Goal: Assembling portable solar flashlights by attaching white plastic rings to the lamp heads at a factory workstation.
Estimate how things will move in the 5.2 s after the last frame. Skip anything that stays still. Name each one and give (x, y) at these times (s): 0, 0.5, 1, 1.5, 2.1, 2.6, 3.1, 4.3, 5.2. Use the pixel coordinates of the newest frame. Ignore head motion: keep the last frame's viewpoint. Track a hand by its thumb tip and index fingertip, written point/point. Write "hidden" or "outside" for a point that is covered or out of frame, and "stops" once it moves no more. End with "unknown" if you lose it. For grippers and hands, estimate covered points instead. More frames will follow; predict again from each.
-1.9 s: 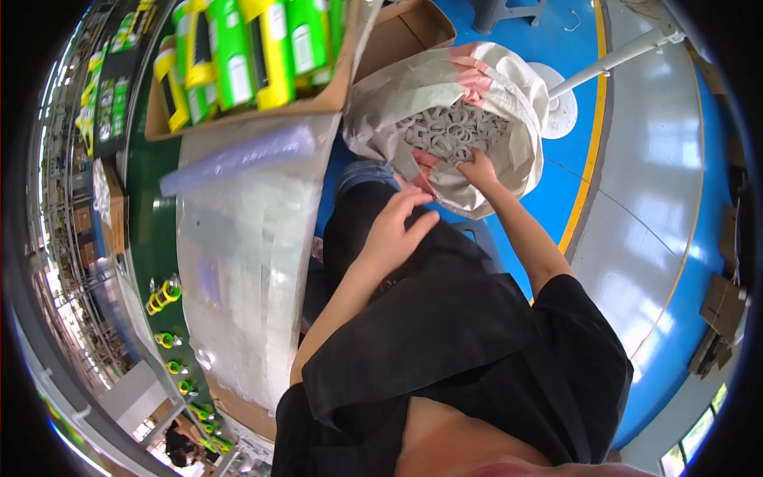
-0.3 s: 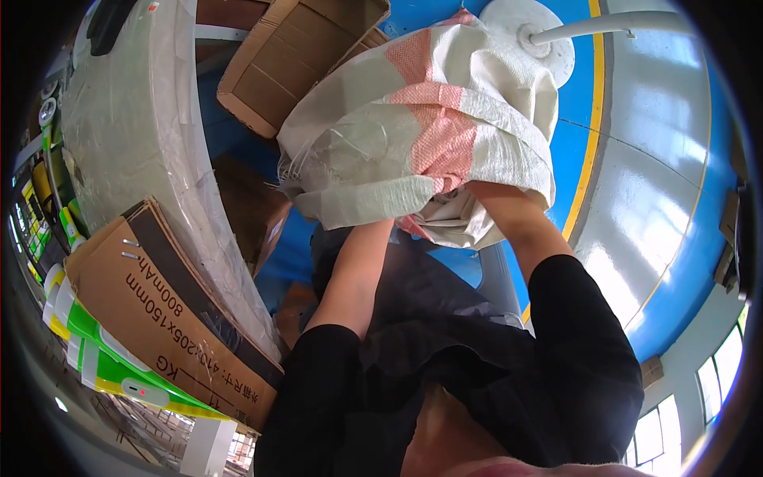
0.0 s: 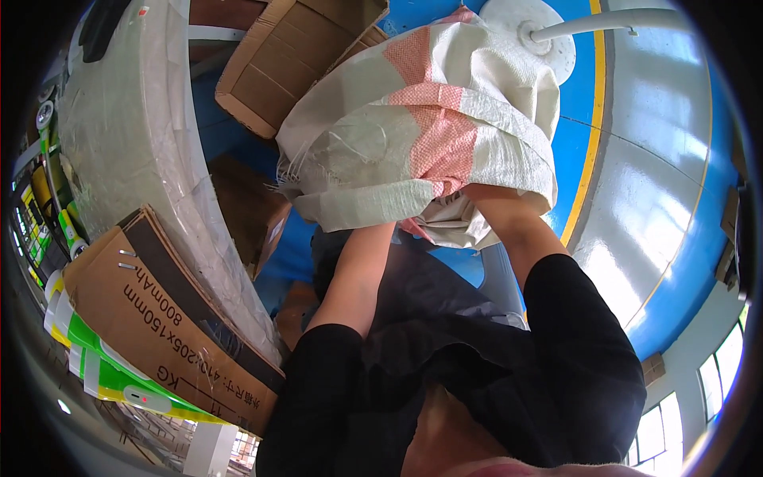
bunch of white plastic rings: hidden hidden hidden (425, 186) (499, 284) (224, 455) (284, 416) (302, 424) (297, 423)
right hand: (405, 156)/(417, 131) (418, 160)/(427, 138) (429, 152)/(434, 130) (425, 198)/(418, 154) (511, 307)/(487, 234) (242, 466)/(200, 449) (293, 431)/(276, 425) (299, 430)/(288, 420) (257, 417)/(256, 413)

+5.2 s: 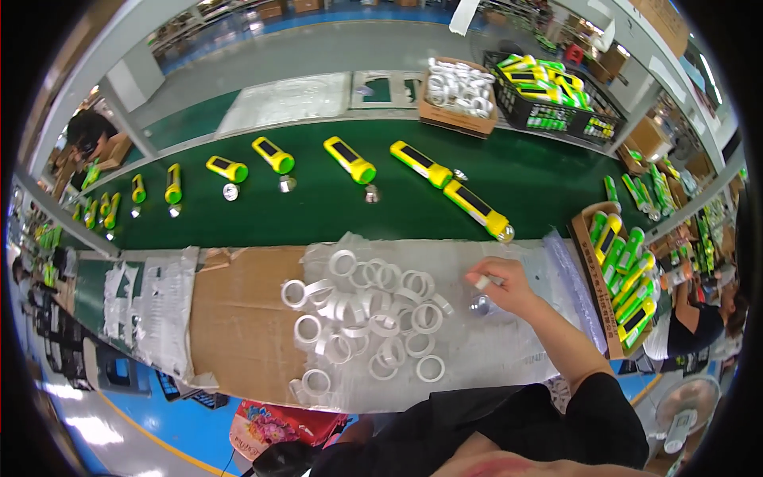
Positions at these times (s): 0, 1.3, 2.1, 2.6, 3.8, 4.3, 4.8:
yellow-green solar flashlight: (479, 210) (479, 210) (478, 204) (498, 215) (547, 375) (506, 403) (487, 412)
left hand: (416, 343)/(416, 341) (426, 384)/(442, 366) (310, 339)/(286, 317) (404, 328)/(392, 292) (515, 347)/(518, 328) (501, 361)/(509, 350) (476, 397)/(493, 375)
right hand: (469, 278)/(470, 277) (499, 351)/(497, 347) (481, 231)/(497, 199) (503, 234)/(507, 212) (543, 377)/(523, 344) (487, 412)/(479, 370) (463, 394)/(454, 360)

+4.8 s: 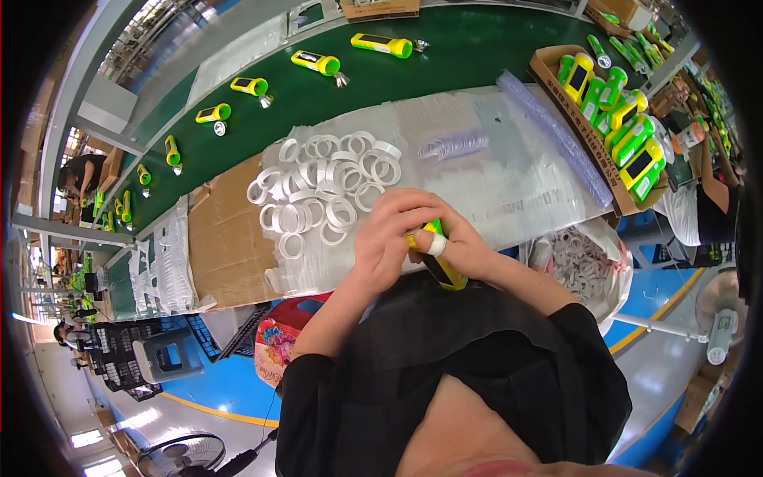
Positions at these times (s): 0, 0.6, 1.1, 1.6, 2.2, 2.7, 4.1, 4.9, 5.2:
yellow-green solar flashlight: (438, 255) (471, 240) (495, 229) (475, 231) (456, 236) (455, 178) (442, 169) (443, 171) (455, 182)
white plastic ring: hidden hidden hidden hidden hidden (395, 137) (466, 118) (475, 106) (440, 142)
clear plastic lens: hidden hidden (420, 153) (462, 195) (457, 174) (454, 157) hidden hidden hidden
left hand: (414, 232)/(436, 208) (442, 168)/(430, 134) (434, 165)/(427, 136) (450, 207)/(467, 182) (440, 208)/(455, 182) (402, 149)/(393, 122) (473, 145)/(460, 130) (477, 124)/(464, 116) (446, 170)/(444, 144)

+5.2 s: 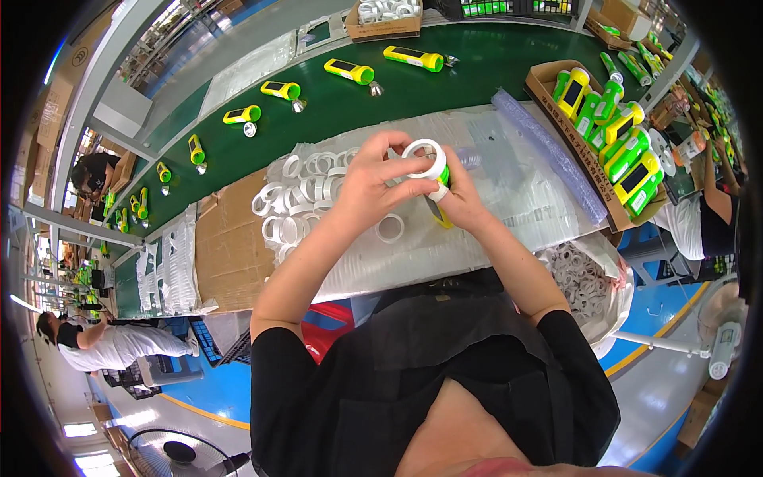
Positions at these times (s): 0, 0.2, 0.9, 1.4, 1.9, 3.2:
yellow-green solar flashlight: (438, 197) (437, 196) (446, 196) (449, 201) (450, 203) (340, 65)
yellow-green solar flashlight: (414, 57) (414, 57) (414, 57) (414, 57) (414, 57) (434, 55)
white plastic ring: (423, 159) (422, 159) (454, 163) (461, 159) (468, 158) hidden
left hand: (429, 185)/(427, 160) (430, 192)/(428, 165) (466, 194)/(457, 162) (473, 184)/(465, 154) (474, 182)/(473, 153) (354, 101)/(348, 80)
right hand: (419, 179)/(421, 149) (425, 179)/(425, 143) (471, 178)/(456, 152) (473, 166)/(498, 140) (461, 164)/(475, 139) (450, 68)/(450, 50)

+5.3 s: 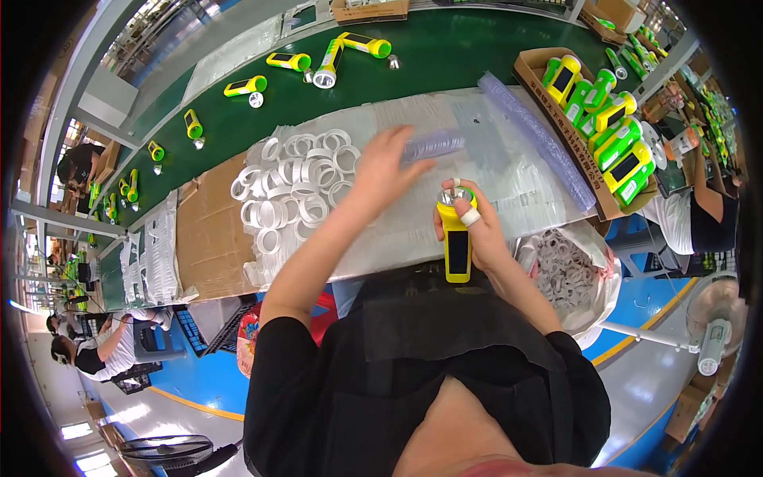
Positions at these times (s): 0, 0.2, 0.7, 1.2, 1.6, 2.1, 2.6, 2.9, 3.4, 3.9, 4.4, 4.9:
yellow-green solar flashlight: (457, 236) (460, 235) (459, 232) (453, 243) (450, 242) (450, 169) (427, 159) (427, 162) (464, 183) stops
white plastic ring: hidden hidden hidden hidden hidden hidden (400, 151) (405, 152) (454, 155) (473, 150) (485, 150) (477, 142)
clear plastic lens: hidden (395, 151) (448, 185) (447, 197) (447, 207) (438, 154) (444, 154) (447, 155) (453, 155) (473, 150) (486, 150) (471, 157)
left hand: (432, 172)/(422, 134) (403, 163)/(396, 132) (441, 189)/(452, 165) (436, 212)/(455, 196) (428, 204)/(447, 184) (368, 165)/(379, 138) (412, 173)/(409, 151) (417, 178)/(418, 152) (458, 185)/(463, 150) (475, 180)/(473, 153) (485, 176)/(483, 150) (481, 171)/(476, 144)
right hand: (454, 197)/(442, 184) (459, 196)/(445, 183) (456, 193)/(440, 182) (447, 204)/(429, 192) (443, 204)/(427, 190) (431, 160)/(434, 134) (410, 163)/(416, 133) (417, 163)/(412, 135) (468, 177)/(461, 136) (475, 170)/(488, 139) (479, 159)/(491, 135) (475, 150)/(498, 128)

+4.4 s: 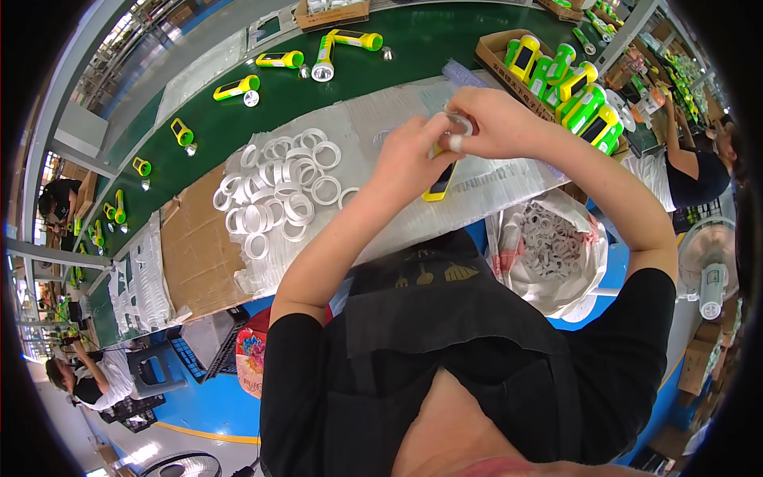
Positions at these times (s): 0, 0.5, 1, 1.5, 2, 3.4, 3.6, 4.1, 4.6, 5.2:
yellow-green solar flashlight: (444, 167) (438, 165) (438, 166) (425, 199) (424, 165) (221, 119) stops
yellow-green solar flashlight: (356, 39) (356, 39) (356, 39) (356, 39) (356, 39) (372, 59) (378, 102) (429, 185) (421, 221) (434, 210)
white plastic ring: (457, 126) (447, 121) (446, 121) (417, 157) (418, 147) (219, 138) stops
clear plastic lens: (457, 126) (443, 136) (430, 146) (417, 156) (418, 147) (219, 138) stops
left hand: (459, 154)/(454, 129) (455, 150)/(446, 124) (454, 149)/(447, 123) (449, 167)/(436, 139) (449, 159)/(443, 114) (367, 89)/(351, 36) (395, 123)/(379, 76) (381, 168)/(377, 159) (401, 165)/(415, 158) (396, 150)/(379, 120)
right hand: (451, 137)/(460, 114) (447, 131)/(465, 108) (439, 132)/(441, 93) (420, 231)/(416, 213) (409, 191)/(410, 169) (417, 62)/(399, 34) (421, 96)/(409, 57) (416, 171)/(405, 155) (406, 205)/(393, 192) (426, 176)/(410, 168)

